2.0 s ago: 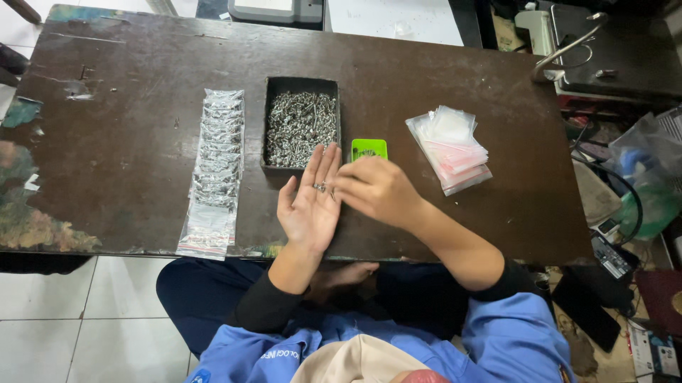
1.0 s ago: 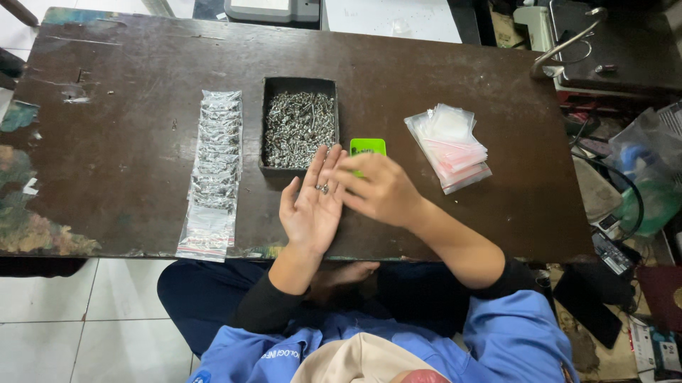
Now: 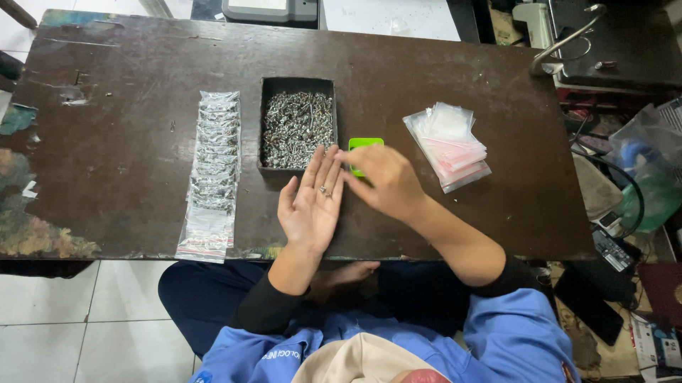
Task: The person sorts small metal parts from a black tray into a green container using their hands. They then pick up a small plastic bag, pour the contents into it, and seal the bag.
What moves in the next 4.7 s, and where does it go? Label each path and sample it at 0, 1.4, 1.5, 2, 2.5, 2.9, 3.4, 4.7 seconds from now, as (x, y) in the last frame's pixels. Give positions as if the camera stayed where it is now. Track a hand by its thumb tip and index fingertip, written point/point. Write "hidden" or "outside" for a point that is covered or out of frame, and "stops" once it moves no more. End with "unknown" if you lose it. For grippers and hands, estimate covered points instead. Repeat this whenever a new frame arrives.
handful of small metal parts: (323, 191) (365, 158) stops
left hand: (294, 179)/(322, 149) (318, 186)/(331, 150) (315, 183)/(332, 150) (307, 177)/(336, 152) (293, 180)/(323, 150) (290, 181)/(324, 150) (325, 175)/(340, 151) (300, 166)/(290, 151)
right hand: (343, 172)/(338, 159) (328, 194)/(331, 191) (330, 194)/(329, 188) (338, 181)/(336, 175) (330, 195)/(327, 189) (331, 199)/(330, 195) (370, 137)/(369, 129) (366, 140)/(366, 141)

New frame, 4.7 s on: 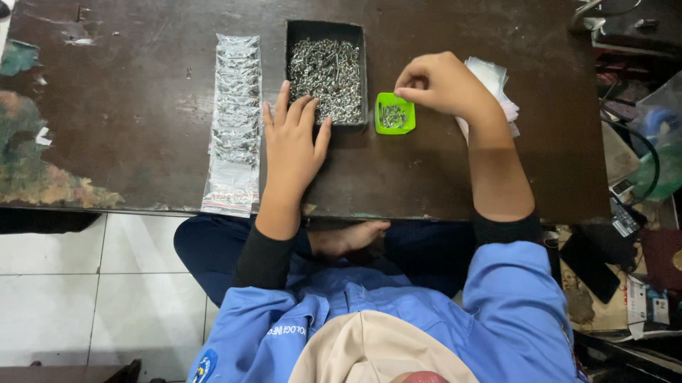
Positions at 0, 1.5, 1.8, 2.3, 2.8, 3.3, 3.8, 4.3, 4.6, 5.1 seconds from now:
small clear zip bag: hidden (493, 46) (417, 69) (377, 111) (384, 124) (382, 132) (390, 118) (377, 97) (382, 89) (384, 80)
left hand: (329, 120)/(318, 103) (397, 158)/(405, 156) (422, 130)/(411, 61) (387, 103)/(389, 93) (389, 112)/(393, 100) (395, 118)/(400, 105) (391, 138)/(380, 129) (398, 124)/(393, 108) (395, 119)/(386, 107) (393, 115)/(391, 112)
right hand: (398, 94)/(398, 95) (513, 44)/(504, 47) (425, 81)/(430, 87) (393, 116)/(394, 111) (398, 118)/(388, 124) (394, 130)/(390, 127) (403, 113)/(403, 111) stops

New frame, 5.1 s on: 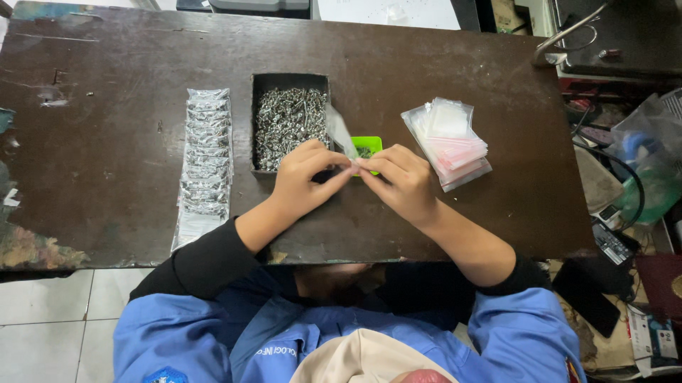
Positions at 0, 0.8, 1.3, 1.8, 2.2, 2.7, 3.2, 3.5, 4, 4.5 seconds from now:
small clear zip bag: (341, 135) (341, 132) (330, 135) (341, 134) (371, 138) (353, 147) (353, 145) (353, 143) (352, 157) (367, 155)
left hand: (353, 168)/(350, 165) (354, 173)/(351, 170) (353, 168)/(349, 161) (356, 175)/(351, 164) (350, 172)/(353, 165) (352, 186)/(357, 175) (347, 178)/(347, 176) (352, 183)/(354, 173) (360, 190)/(361, 181) (356, 191)/(343, 190)
right hand: (359, 164)/(358, 163) (354, 175)/(353, 163) (358, 166)/(355, 163) (354, 168)/(362, 167) (352, 171)/(364, 171) (352, 181)/(365, 178) (352, 180)/(363, 181) (353, 177)/(365, 177) (360, 183)/(371, 184) (357, 181)/(363, 185)

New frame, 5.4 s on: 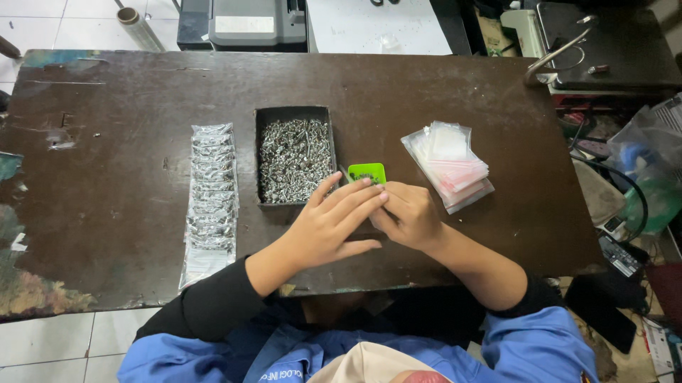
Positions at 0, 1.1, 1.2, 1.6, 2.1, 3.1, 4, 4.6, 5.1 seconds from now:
small clear zip bag: (353, 182) (367, 216) (366, 218) (356, 203) (344, 197) (354, 207) (352, 196) (351, 195) (347, 193)
left hand: (383, 240)/(385, 195) (387, 236)/(377, 202) (385, 237)/(377, 200) (373, 220)/(359, 188) (362, 209)/(347, 179) (365, 228)/(367, 186) (366, 220)/(362, 173) (363, 217)/(362, 174) (363, 217)/(357, 170)
right hand: (374, 200)/(380, 209) (374, 205)/(380, 209) (368, 203)/(372, 202) (371, 235)/(362, 211) (364, 232)/(356, 209) (362, 228)/(365, 225) (367, 212)/(368, 209) stops

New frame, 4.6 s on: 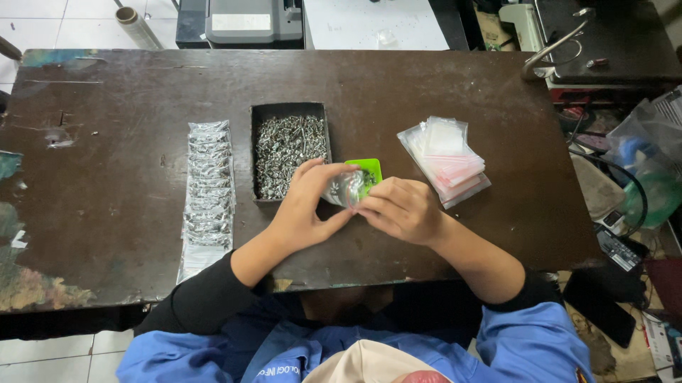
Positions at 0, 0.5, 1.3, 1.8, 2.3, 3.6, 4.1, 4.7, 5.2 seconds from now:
small green plastic container: (365, 174) (365, 174) (367, 161) (379, 171) (369, 179) stops
small clear zip bag: (344, 188) (340, 187) (323, 180) (340, 192) (344, 201) stops
handful of small metal parts: (368, 180) (368, 180) (367, 164) (380, 171) (367, 182) (360, 185) (361, 183) (355, 189) (348, 196)
left hand: (357, 210)/(355, 167) (356, 210)/(350, 163) (346, 202)/(321, 151) (360, 212)/(341, 161) (367, 216)/(357, 168) (365, 213)/(352, 163) stops
right hand: (361, 206)/(360, 205) (362, 206)/(360, 201) (371, 185)/(366, 140) (380, 194)/(396, 152) (377, 199)/(372, 171) (381, 193)/(361, 187) (380, 193)/(361, 184) (379, 192)/(360, 186) (379, 197)/(364, 197)

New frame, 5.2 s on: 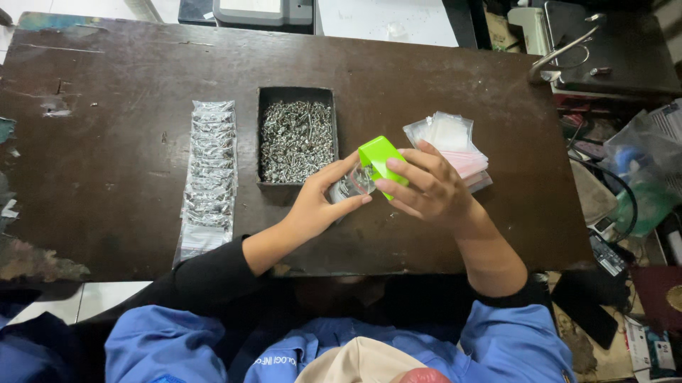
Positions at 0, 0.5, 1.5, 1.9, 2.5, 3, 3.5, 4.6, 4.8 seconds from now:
small green plastic container: (383, 165) (388, 167) (377, 151) (370, 172) stops
small clear zip bag: (352, 184) (352, 183) (339, 170) (342, 182) (360, 191) (358, 191) (368, 199) (370, 203) (363, 193)
handful of small metal parts: (357, 183) (351, 187) (342, 169) (337, 188) (346, 196) (352, 201) (363, 211) hidden hidden
left hand: (370, 202)/(362, 151) (369, 200)/(361, 147) (357, 189)/(335, 133) (358, 196)/(336, 148) (367, 200)/(369, 165) (357, 213)/(354, 151) (378, 217)/(377, 241) (371, 206)/(361, 223) (362, 194)/(355, 215)
right hand: (387, 186)/(375, 184) (396, 186)/(386, 198) (378, 179)/(380, 124) (369, 195)/(364, 177) (362, 199)/(368, 197) (378, 203)/(382, 211) (400, 194)/(398, 207) (367, 199)/(369, 206) (373, 189)/(368, 180)

